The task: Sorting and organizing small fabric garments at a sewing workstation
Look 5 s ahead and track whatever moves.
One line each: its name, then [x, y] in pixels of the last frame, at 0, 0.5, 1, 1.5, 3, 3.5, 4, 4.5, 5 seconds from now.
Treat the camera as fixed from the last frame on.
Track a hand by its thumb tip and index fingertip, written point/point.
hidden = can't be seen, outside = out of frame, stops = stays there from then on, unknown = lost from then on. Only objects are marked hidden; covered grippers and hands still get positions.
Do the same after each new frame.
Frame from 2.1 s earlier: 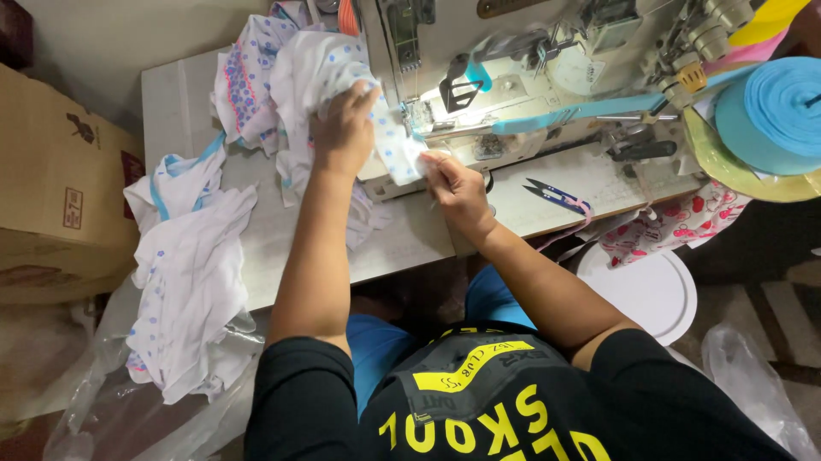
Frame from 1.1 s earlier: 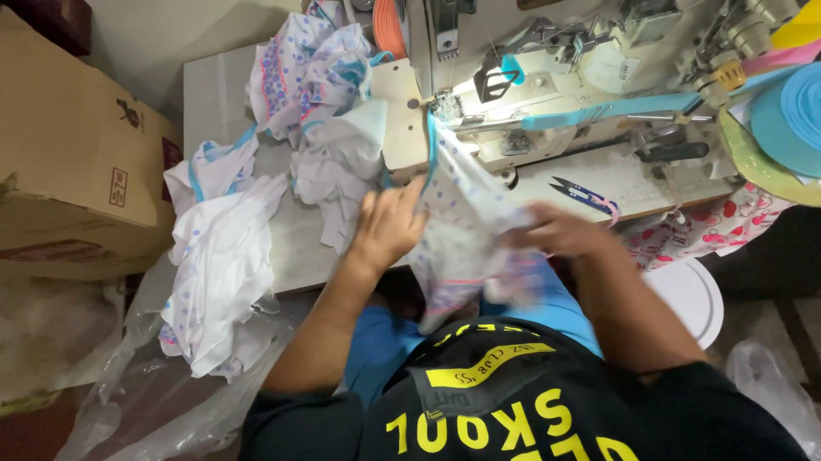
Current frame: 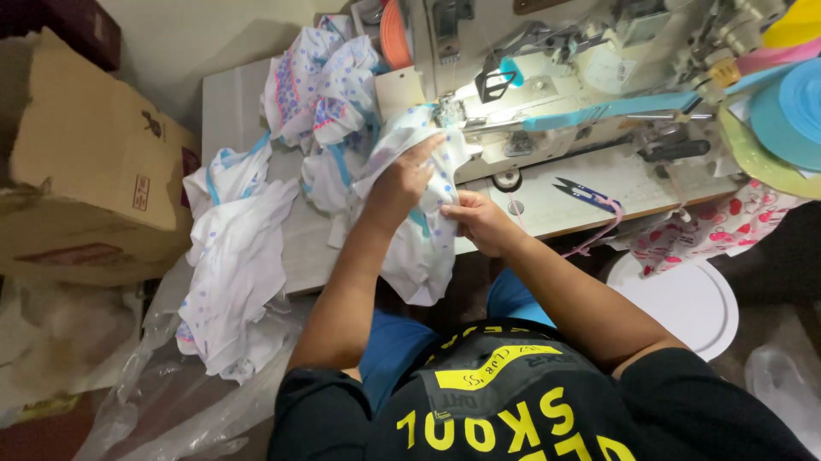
white floral garment with blue trim: [413, 205] [427, 209] [420, 192] [434, 192] [432, 180] [414, 175] [415, 179] stops
blue and black thread snips: [585, 195] [585, 195] [585, 195] [585, 195] [585, 195] [585, 195] [570, 192] [580, 197] [512, 195]
left hand: [430, 167]/[435, 155] [446, 155]/[432, 130] [462, 228]/[455, 216] [452, 187]/[440, 154] [451, 207]/[458, 178] [389, 193]/[395, 180] [431, 150]/[419, 133] [406, 130]/[410, 117] [404, 145]/[407, 136]
right hand: [437, 211]/[435, 212] [493, 205]/[491, 208] [482, 204]/[486, 209] [487, 218]/[489, 222] [497, 216]/[485, 192] [469, 200]/[464, 194] [549, 204]/[558, 180] [587, 195]/[579, 191] [507, 188]/[504, 183]

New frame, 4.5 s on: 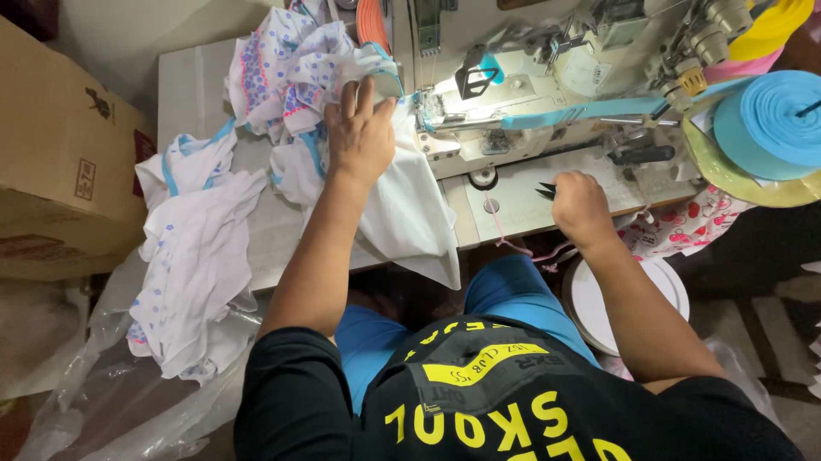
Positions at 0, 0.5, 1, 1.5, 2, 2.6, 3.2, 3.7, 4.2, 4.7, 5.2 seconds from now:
white floral garment with blue trim: [391, 173] [389, 175] [382, 171] [386, 178] [385, 175] [383, 185] [382, 189] [386, 191] [374, 182] [383, 199] [382, 207]
blue and black thread snips: [557, 195] [492, 192] [423, 132] [435, 139] [436, 145] [444, 163] [452, 182] [446, 196] [441, 208] [474, 182] [470, 184]
left hand: [386, 120]/[390, 106] [384, 136]/[387, 126] [392, 162]/[396, 153] [394, 170]/[396, 168] [389, 187]/[397, 178] [405, 173]/[407, 171] [397, 188]/[395, 188] [380, 187]/[386, 186] [398, 204]/[419, 202] [430, 206]/[425, 197] [428, 196]/[429, 195]
right hand: [564, 192]/[556, 189] [488, 183]/[484, 179] [422, 139]/[421, 124] [442, 148]/[439, 130] [429, 147]/[434, 137] [448, 159]/[444, 167] [432, 161]/[430, 174] [417, 169]/[423, 178] [428, 213]/[432, 213] [449, 182]/[448, 177] [457, 185]/[459, 167]

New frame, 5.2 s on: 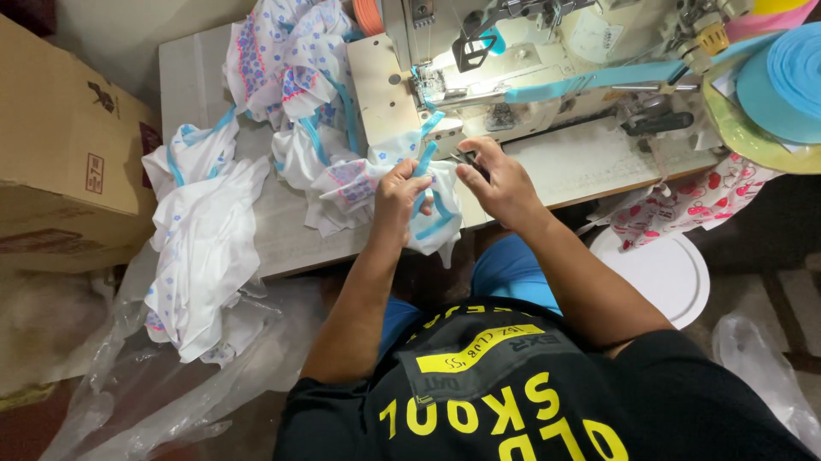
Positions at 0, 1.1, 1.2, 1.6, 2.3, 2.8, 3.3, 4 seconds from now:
blue and black thread snips: [472, 164] [458, 187] stops
left hand: [431, 179]/[432, 178] [434, 185]/[434, 186] [434, 185]/[434, 185] [437, 187]/[436, 189] [440, 190]/[438, 191] [443, 191]/[440, 188] [445, 205]/[448, 195] [441, 189]/[436, 192]
right hand: [460, 166]/[462, 147] [450, 188]/[442, 175] [450, 188]/[442, 175] [450, 188]/[442, 177] [448, 191]/[442, 178] [448, 188]/[444, 182] [448, 187]/[446, 187] [454, 191]/[452, 186]

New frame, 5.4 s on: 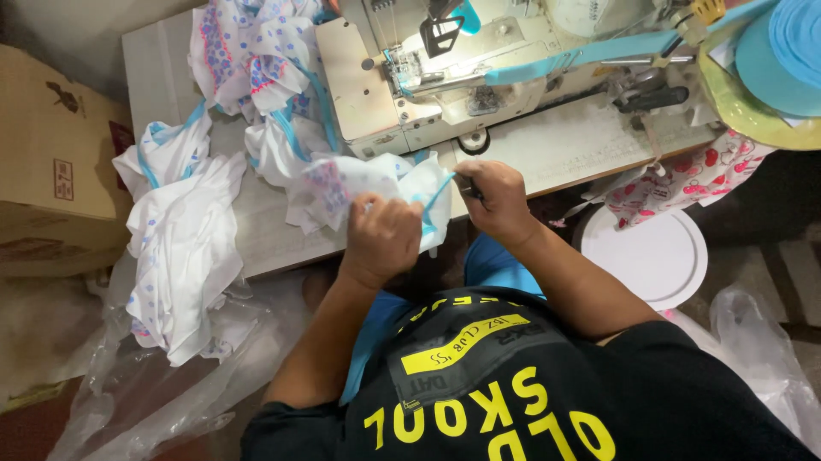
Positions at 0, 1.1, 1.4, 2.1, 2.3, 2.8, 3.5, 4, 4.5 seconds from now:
left hand: [423, 219]/[422, 207] [450, 184]/[449, 187] [439, 179]/[439, 185] [442, 179]/[445, 188] [433, 175]/[437, 185] [423, 166]/[427, 172] [437, 174]/[439, 183] [449, 193]/[438, 184] [426, 182]/[424, 179]

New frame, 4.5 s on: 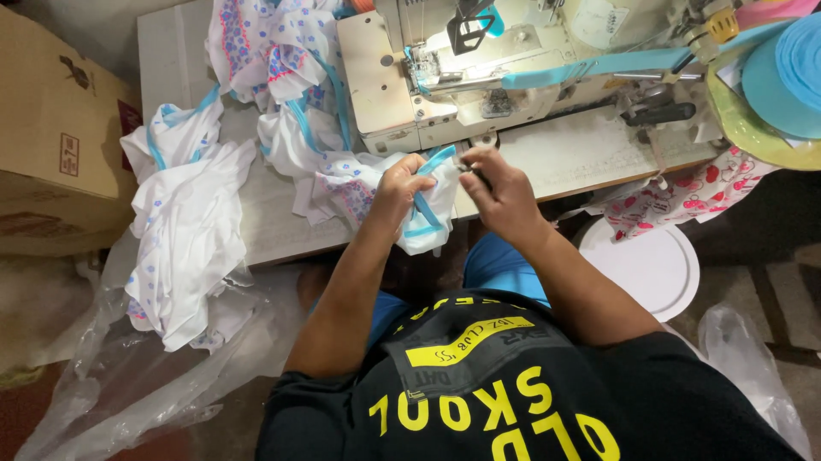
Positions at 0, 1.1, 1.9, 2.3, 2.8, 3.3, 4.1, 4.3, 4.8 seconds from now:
white floral garment with blue trim: [385, 195] [387, 196] [385, 192] [383, 195] [393, 198] [375, 198] [405, 196] [400, 193] [394, 195]
blue and black thread snips: [476, 173] [461, 181] [467, 171] [469, 181] [487, 172] [484, 187] [501, 164] [518, 152] [482, 147]
left hand: [434, 181]/[431, 178] [440, 187]/[436, 186] [443, 196]/[439, 195] [426, 204]/[437, 183] [385, 225]/[381, 188] [462, 177]/[454, 174] [358, 203]/[347, 187] [193, 284]/[189, 263] [230, 269]/[224, 258]
right hand: [458, 176]/[458, 159] [447, 184]/[445, 172] [456, 172]/[452, 165] [451, 187]/[453, 174] [470, 159]/[466, 152] [464, 177]/[460, 167] [488, 156]/[483, 155] [506, 140]/[499, 143] [468, 148]/[470, 141]

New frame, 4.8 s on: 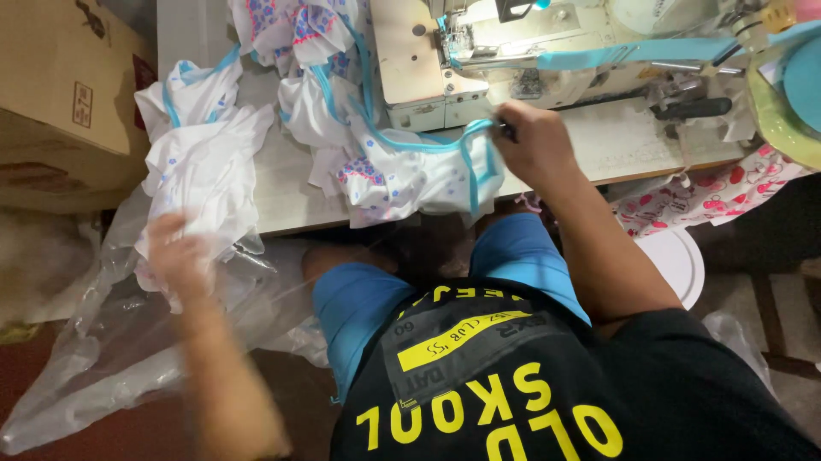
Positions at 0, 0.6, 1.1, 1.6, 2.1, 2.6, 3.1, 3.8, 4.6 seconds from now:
white floral garment with blue trim: [413, 173] [421, 174] [409, 175] [418, 174] [422, 173] [381, 121] [409, 151] [427, 139] [417, 139]
blue and black thread snips: [507, 131] [481, 157] [494, 144] [570, 129] [586, 148] stops
short strip of blue binding: hidden [414, 137] [248, 343] hidden hidden hidden hidden hidden hidden
left hand: [242, 237]/[237, 226] [402, 124]/[406, 130] [256, 349]/[261, 354] [335, 275]/[333, 278] [400, 205]/[397, 198] [360, 60]/[358, 50] [430, 112]/[433, 85] [440, 103]/[441, 94] [449, 173]/[426, 108]
right hand: [492, 131]/[494, 123] [462, 160]/[465, 162] [479, 144]/[482, 135] [556, 129]/[558, 115] [472, 141]/[474, 140] [428, 137]/[421, 123] [467, 157]/[458, 158] [501, 147]/[505, 154] [474, 160]/[476, 161]

